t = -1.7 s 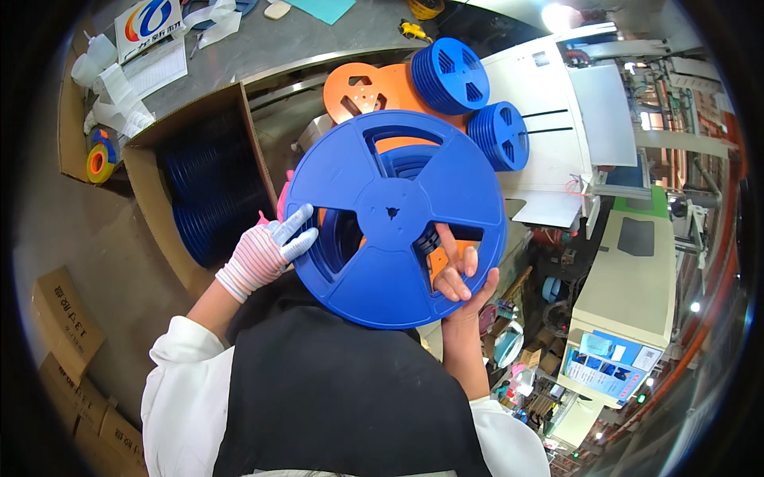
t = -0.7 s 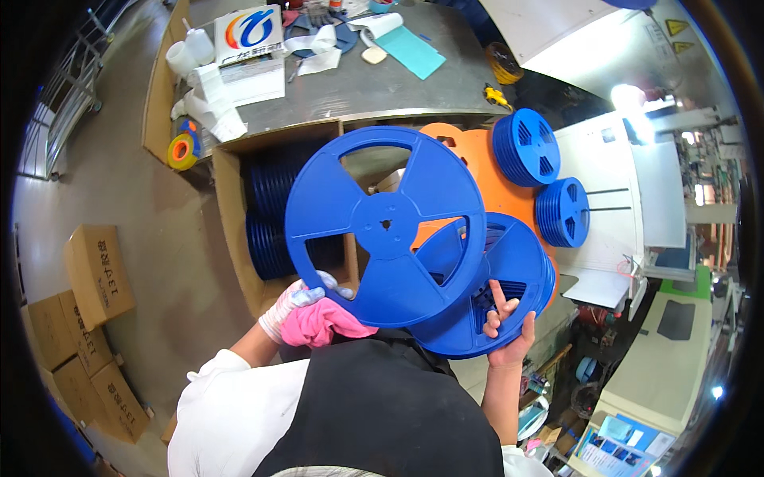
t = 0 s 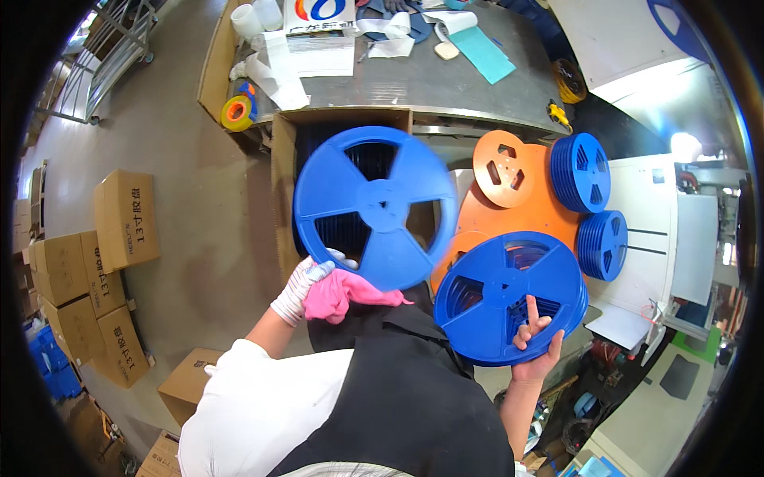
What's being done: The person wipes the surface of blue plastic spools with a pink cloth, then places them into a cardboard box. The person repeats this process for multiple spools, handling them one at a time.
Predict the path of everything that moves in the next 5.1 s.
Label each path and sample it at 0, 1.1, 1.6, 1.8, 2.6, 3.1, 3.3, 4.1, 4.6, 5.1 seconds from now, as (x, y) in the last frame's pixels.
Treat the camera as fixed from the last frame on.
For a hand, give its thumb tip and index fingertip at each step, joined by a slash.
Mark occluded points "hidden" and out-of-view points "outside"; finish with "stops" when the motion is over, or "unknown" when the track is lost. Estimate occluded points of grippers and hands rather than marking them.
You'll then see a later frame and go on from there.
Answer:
pink cloth: (344, 293) (318, 234) (440, 264) (433, 264) (376, 314) (370, 312) (367, 309) (311, 236) (323, 244) (418, 223)
blue plastic spool: (382, 205) (304, 169) hidden hidden hidden hidden hidden hidden hidden hidden
blue plastic spool: (507, 290) (521, 287) (529, 296) (525, 295) (456, 236) (443, 227) (429, 222) (293, 172) (299, 172) hidden
blue plastic spool: hidden hidden hidden hidden (516, 310) (513, 297) (510, 290) (509, 296) (523, 287) (508, 287)
stack of blue plastic spools: (512, 299) (523, 304) (520, 303) (520, 306) (520, 315) (517, 303) (515, 297) (514, 304) (525, 296) (508, 291)
left hand: (330, 263)/(338, 257) (318, 217)/(308, 192) (415, 280)/(446, 279) (413, 281)/(433, 278) (377, 280)/(384, 280) (369, 278)/(379, 277) (360, 275)/(370, 272) (294, 210)/(289, 211) (319, 228)/(308, 204) (396, 268)/(431, 262)
right hand: (564, 328)/(542, 322) (576, 352)/(554, 344) (585, 370)/(561, 367) (587, 369)/(560, 359) (558, 314)/(538, 312) (560, 316)/(539, 308) (557, 314)/(537, 305) (556, 326)/(535, 313) (580, 345)/(562, 331) (582, 349)/(559, 342)

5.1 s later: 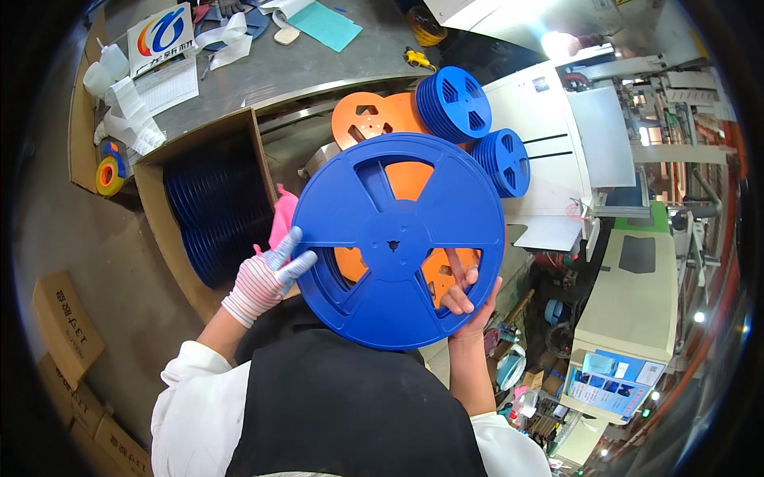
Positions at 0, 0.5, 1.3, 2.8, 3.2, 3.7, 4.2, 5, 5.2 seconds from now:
pink cloth: (283, 217) (320, 171) (415, 189) (237, 239) (292, 188) (342, 191) (333, 165) (286, 219) (242, 265)
blue plastic spool: (394, 244) (381, 245) (356, 245) (372, 239) (363, 241) (362, 250) (337, 262) (374, 254) (388, 234)
stack of blue plastic spools: (396, 248) (384, 249) (362, 248) (377, 242) (368, 246) (365, 254) (347, 264) (380, 256) (392, 239)
left hand: (282, 268)/(308, 250) (343, 240)/(336, 193) (397, 248)/(442, 212) (223, 258)/(225, 216) (328, 255)/(341, 216) (348, 247)/(391, 200) (348, 213)/(387, 158) (264, 278)/(241, 212) (233, 269)/(216, 215)
right hand: (504, 275)/(474, 278) (492, 280)/(455, 289) (477, 281)/(436, 300) (500, 269)/(462, 283) (491, 265)/(452, 281) (478, 278)/(440, 301) (465, 275)/(429, 303) (502, 285)/(464, 302) (505, 270)/(475, 284)

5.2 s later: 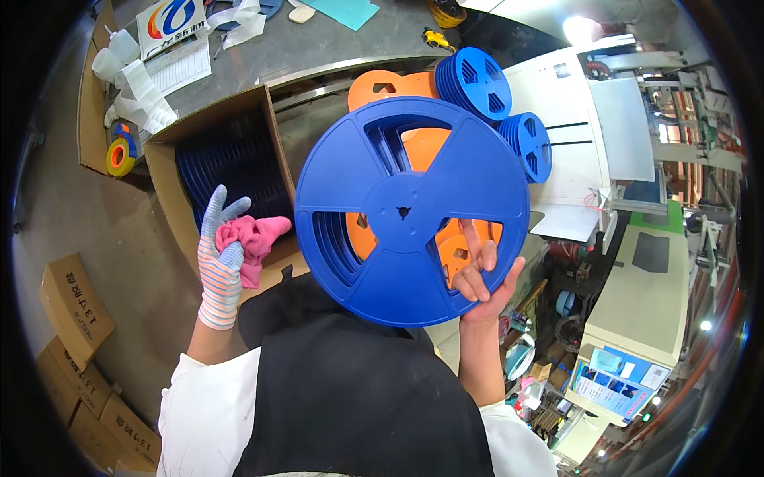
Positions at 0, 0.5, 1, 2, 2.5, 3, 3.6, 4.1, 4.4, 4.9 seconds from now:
pink cloth: (251, 241) (259, 220) (346, 272) (275, 221) (254, 236) (263, 302) (236, 311) (235, 315) (235, 324) (222, 302)
blue plastic spool: (403, 211) (408, 200) (380, 242) (385, 228) (393, 202) (311, 166) (294, 177) (283, 186) (283, 191) (184, 233)
stack of blue plastic spools: (407, 217) (407, 210) (382, 250) (387, 237) (395, 213) (440, 209) (424, 216) (412, 219) (409, 219) (401, 227)
left hand: (241, 244)/(225, 190) (270, 253)/(266, 215) (358, 328)/(383, 310) (255, 227)/(241, 159) (298, 273)/(320, 248) (253, 257)/(263, 244) (226, 263)/(235, 253) (224, 271)/(235, 262) (221, 276)/(233, 267) (193, 259)/(194, 260)
right hand: (524, 255)/(492, 268) (522, 245)/(495, 255) (492, 265)/(462, 281) (498, 263)/(472, 274) (515, 241)/(482, 249) (512, 232)/(473, 225) (499, 237)/(464, 238) (487, 228)/(455, 224) (483, 225)/(449, 229) (485, 234)/(454, 236)

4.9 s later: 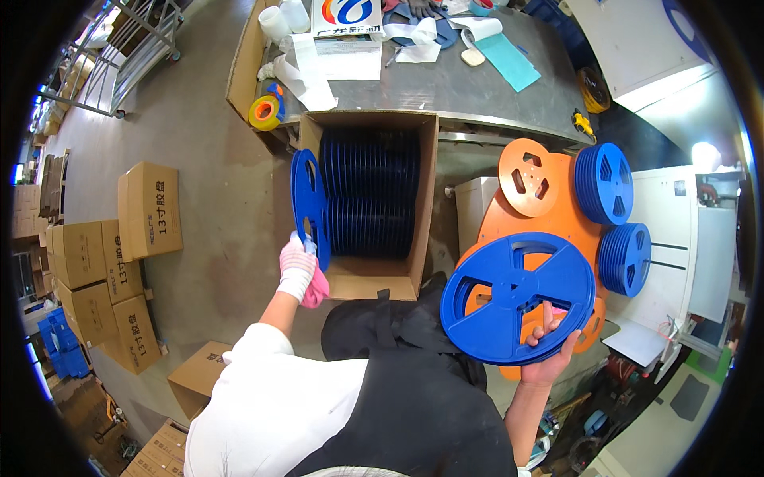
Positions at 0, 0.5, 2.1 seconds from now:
pink cloth: (316, 287) (323, 243) (460, 208)
blue plastic spool: (310, 211) (314, 174) hidden
stack of blue plastic spools: (517, 296) (520, 296) (501, 291)
left hand: (308, 237)/(308, 239) (310, 202)/(310, 205) (477, 284)/(490, 238)
right hand: (580, 328)/(556, 321) (581, 331)/(559, 321) (586, 353)/(555, 361)

